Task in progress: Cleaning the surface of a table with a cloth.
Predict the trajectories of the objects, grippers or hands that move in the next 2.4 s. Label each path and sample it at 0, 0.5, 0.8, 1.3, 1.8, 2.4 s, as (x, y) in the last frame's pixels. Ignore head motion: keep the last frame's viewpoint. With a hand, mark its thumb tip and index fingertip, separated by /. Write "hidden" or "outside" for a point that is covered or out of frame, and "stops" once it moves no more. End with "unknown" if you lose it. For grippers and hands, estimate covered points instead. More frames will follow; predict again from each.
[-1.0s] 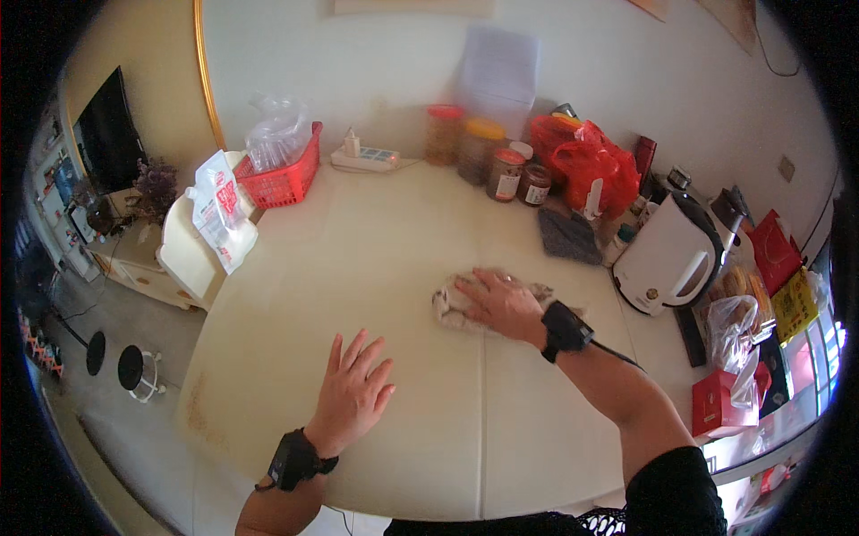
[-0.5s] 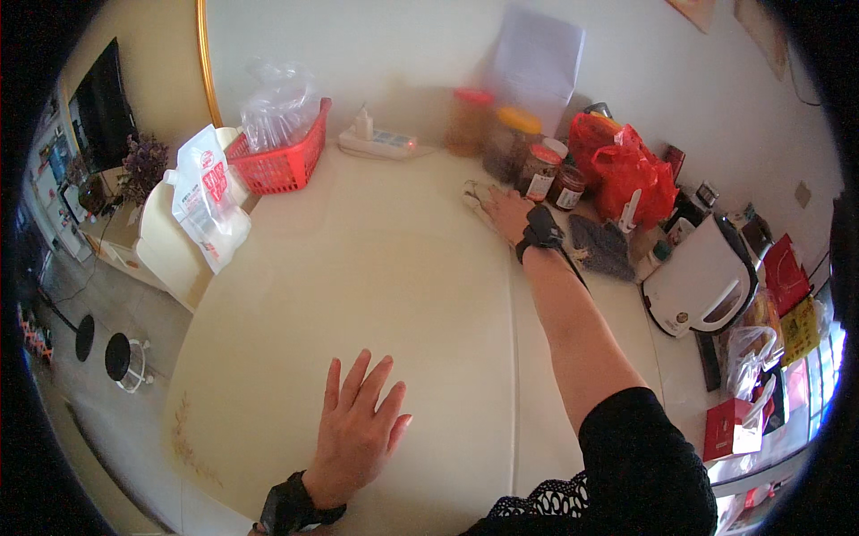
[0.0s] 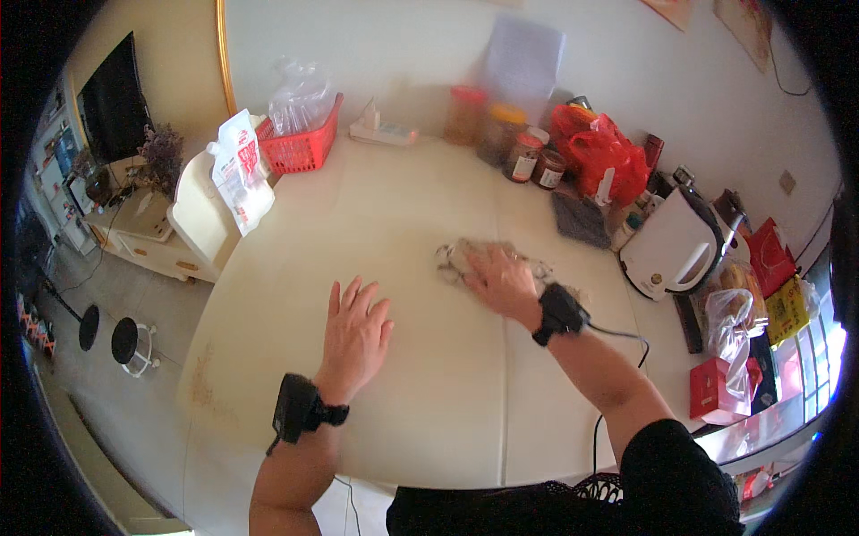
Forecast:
beige stained cleaning cloth: (491, 268) (596, 423) (634, 345) (587, 259) (585, 320) (658, 386)
right hand: (471, 277)/(470, 250) (579, 447)/(577, 412) (628, 346)/(634, 318) (586, 259)/(595, 243) (576, 326)/(584, 296) (659, 387)/(671, 358)

